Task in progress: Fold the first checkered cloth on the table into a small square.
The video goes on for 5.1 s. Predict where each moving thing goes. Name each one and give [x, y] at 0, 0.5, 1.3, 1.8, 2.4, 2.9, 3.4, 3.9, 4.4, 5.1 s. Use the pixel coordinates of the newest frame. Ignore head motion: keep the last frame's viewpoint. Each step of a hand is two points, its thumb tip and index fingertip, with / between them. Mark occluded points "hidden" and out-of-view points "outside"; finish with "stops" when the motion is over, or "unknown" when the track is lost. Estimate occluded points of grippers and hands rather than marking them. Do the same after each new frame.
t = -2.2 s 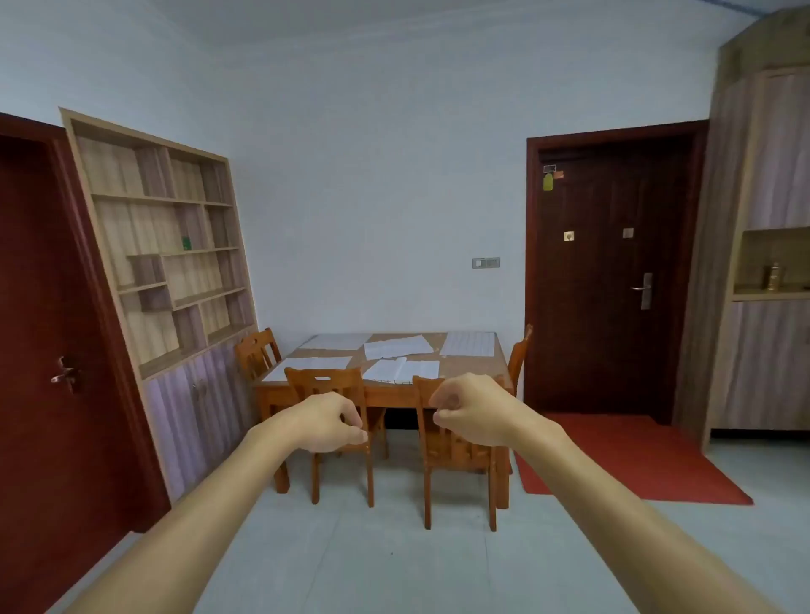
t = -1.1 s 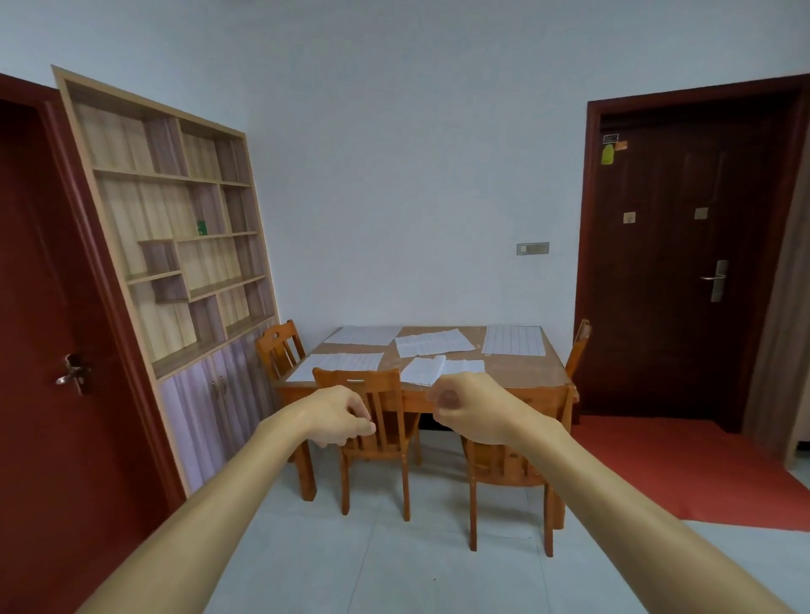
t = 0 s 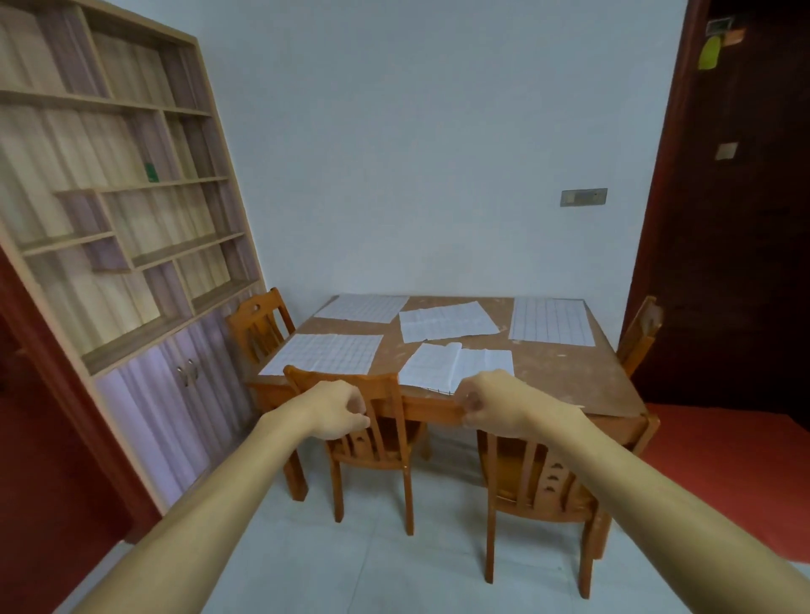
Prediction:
white checkered cloth: [453, 367] [453, 367] [453, 367] [453, 367] [453, 367] [453, 367] [452, 367] [453, 367] [453, 362] [446, 327]
left hand: [370, 418]/[365, 414] [369, 382]/[365, 383] [394, 344]/[390, 346] [414, 332]/[413, 336] [424, 347]/[424, 351] [442, 362]/[450, 355] [433, 377]/[435, 361] [459, 380]/[462, 372] [454, 379]/[460, 375] [460, 320]/[467, 325]
right hand: [465, 414]/[457, 402] [430, 371]/[429, 368] [430, 345]/[432, 343] [447, 328]/[446, 329] [455, 345]/[455, 346] [472, 364]/[475, 363] [484, 385]/[490, 372] [505, 381]/[516, 382] [488, 370]/[490, 371] [456, 331]/[467, 320]

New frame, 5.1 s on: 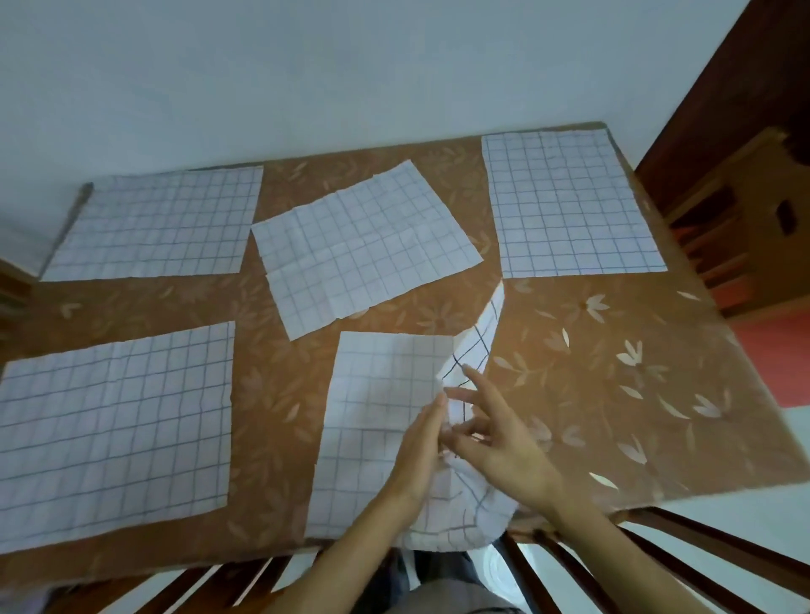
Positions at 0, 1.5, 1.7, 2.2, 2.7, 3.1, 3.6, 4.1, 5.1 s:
white checkered cloth: [411, 424] [385, 434] [385, 433] [373, 458] [373, 461] [365, 452] [352, 431] [340, 431] [359, 413]
left hand: [449, 392]/[470, 398] [408, 524]/[449, 489] [397, 526]/[442, 492] [407, 530]/[450, 495] [406, 533]/[443, 492] [428, 565]/[415, 495] [345, 499]/[353, 494] [303, 470]/[304, 467] [308, 441]/[304, 450]
right hand: [446, 435]/[462, 366] [432, 561]/[440, 543] [431, 551]/[437, 536] [476, 560]/[482, 571] [467, 542]/[459, 564] [438, 525]/[443, 530] [445, 476]/[424, 454] [405, 447]/[403, 446] [417, 441]/[423, 421]

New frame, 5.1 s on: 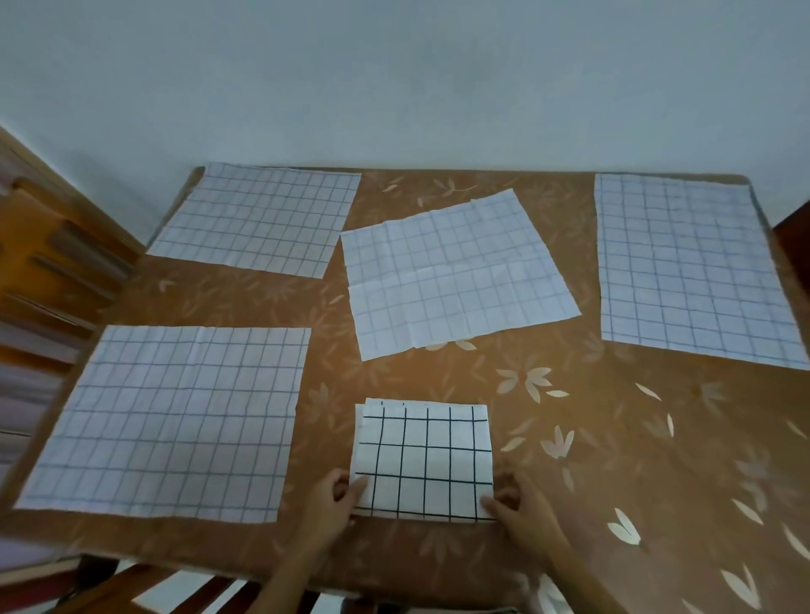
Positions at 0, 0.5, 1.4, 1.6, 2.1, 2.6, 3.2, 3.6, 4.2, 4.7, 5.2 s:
white checkered cloth: [423, 458] [426, 457] [427, 456] [424, 456] [436, 469] [458, 425] [462, 459] [457, 455] [454, 447] stops
left hand: [367, 478]/[361, 485] [370, 481]/[358, 467] [412, 494]/[385, 448] [404, 499]/[380, 450] [399, 508]/[385, 456] [427, 527]/[436, 464] [405, 502]/[420, 488] [419, 492]/[407, 463] [412, 469]/[396, 449] [444, 475]/[440, 436] [442, 468]/[422, 420]
right hand: [481, 506]/[491, 485] [484, 496]/[499, 483] [473, 485]/[483, 447] [490, 474]/[481, 436] [471, 445]/[475, 413] [489, 459]/[495, 446] [536, 497]/[508, 469] [514, 473]/[514, 489] [508, 446]/[510, 453] [469, 463]/[471, 434] [475, 458]/[486, 418]

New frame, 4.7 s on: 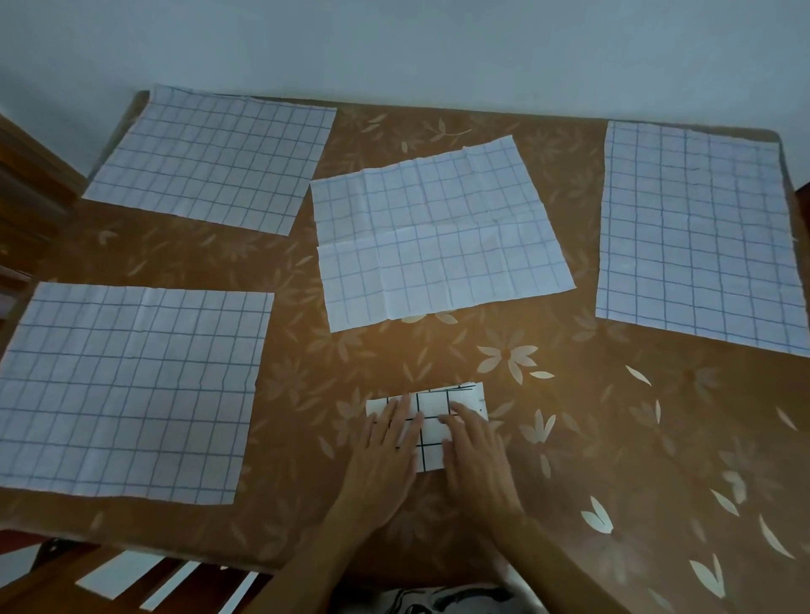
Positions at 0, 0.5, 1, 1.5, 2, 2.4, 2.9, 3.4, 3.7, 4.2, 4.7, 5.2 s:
white checkered cloth: [428, 427] [429, 428] [432, 430] [428, 435] [433, 433] [434, 435] [428, 430] [432, 442] [433, 450] [431, 445] stops
left hand: [414, 459]/[413, 417] [413, 452]/[394, 400] [413, 460]/[399, 404] [411, 429]/[399, 404] [407, 405]/[392, 407] [408, 408]/[391, 396] [388, 427]/[372, 402] [373, 463]/[390, 422] [403, 488]/[404, 442] [403, 471]/[409, 468] [405, 457]/[393, 470] [424, 485]/[429, 452]
right hand: [441, 448]/[445, 418] [448, 443]/[464, 399] [414, 424]/[420, 388] [450, 417]/[460, 393] [463, 396]/[469, 388] [476, 392]/[489, 381] [447, 470]/[427, 438] [459, 499]/[446, 468] [469, 498]/[451, 476] [463, 486]/[473, 451] [469, 466]/[485, 446] [466, 460]/[473, 459]

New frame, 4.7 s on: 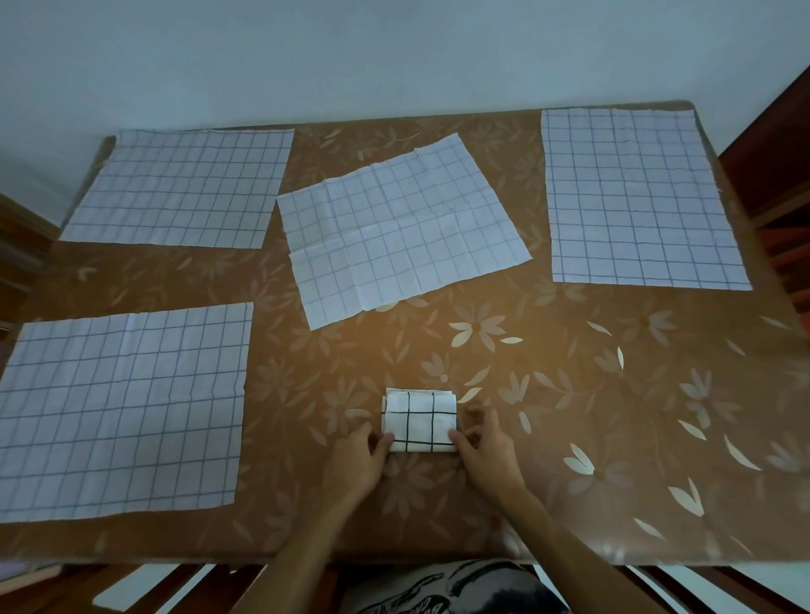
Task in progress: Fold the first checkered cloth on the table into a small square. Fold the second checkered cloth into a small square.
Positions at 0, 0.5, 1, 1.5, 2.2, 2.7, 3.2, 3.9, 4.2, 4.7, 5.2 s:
left hand: [392, 432]/[383, 446] [415, 458]/[416, 427] [423, 447]/[414, 406] [420, 438]/[413, 400] [420, 441]/[401, 398] [350, 427]/[345, 410] [198, 505]/[203, 492] outside outside outside outside
right hand: [453, 431]/[466, 411] [450, 426]/[457, 425] [425, 442]/[432, 403] [428, 439]/[436, 399] [427, 435]/[437, 396] [402, 429]/[396, 406] [282, 495]/[284, 465] outside/[42, 589] outside outside outside

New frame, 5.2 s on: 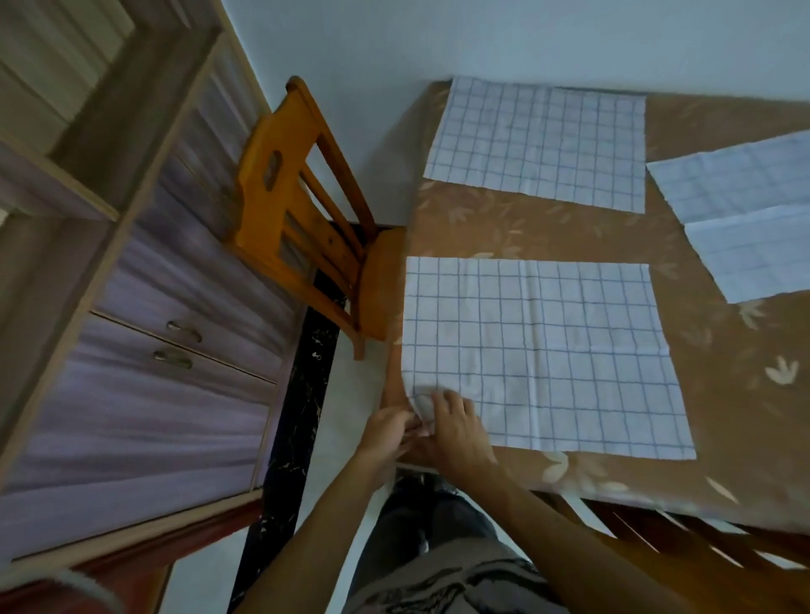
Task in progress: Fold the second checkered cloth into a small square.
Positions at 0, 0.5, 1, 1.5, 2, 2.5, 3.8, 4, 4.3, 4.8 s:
white checkered cloth: [537, 352] [525, 352] [556, 374] [519, 383] [488, 378] [499, 378] [493, 371] [494, 371] [503, 373] [499, 351]
left hand: [415, 418]/[426, 414] [388, 399]/[402, 371] [431, 359]/[450, 345] [402, 377]/[395, 375] [379, 384]/[381, 369] [420, 330]/[419, 323] [468, 393]/[474, 350] [464, 398]/[489, 365] [494, 425]/[512, 396] [495, 375]/[519, 360]
right hand: [409, 439]/[429, 391] [441, 434]/[441, 424] [509, 469]/[496, 448] [554, 430]/[552, 422] [579, 407]/[580, 403] [601, 378]/[610, 373] [570, 432]/[587, 407] [587, 456]/[604, 452] [561, 446]/[588, 456] [618, 355]/[594, 355]

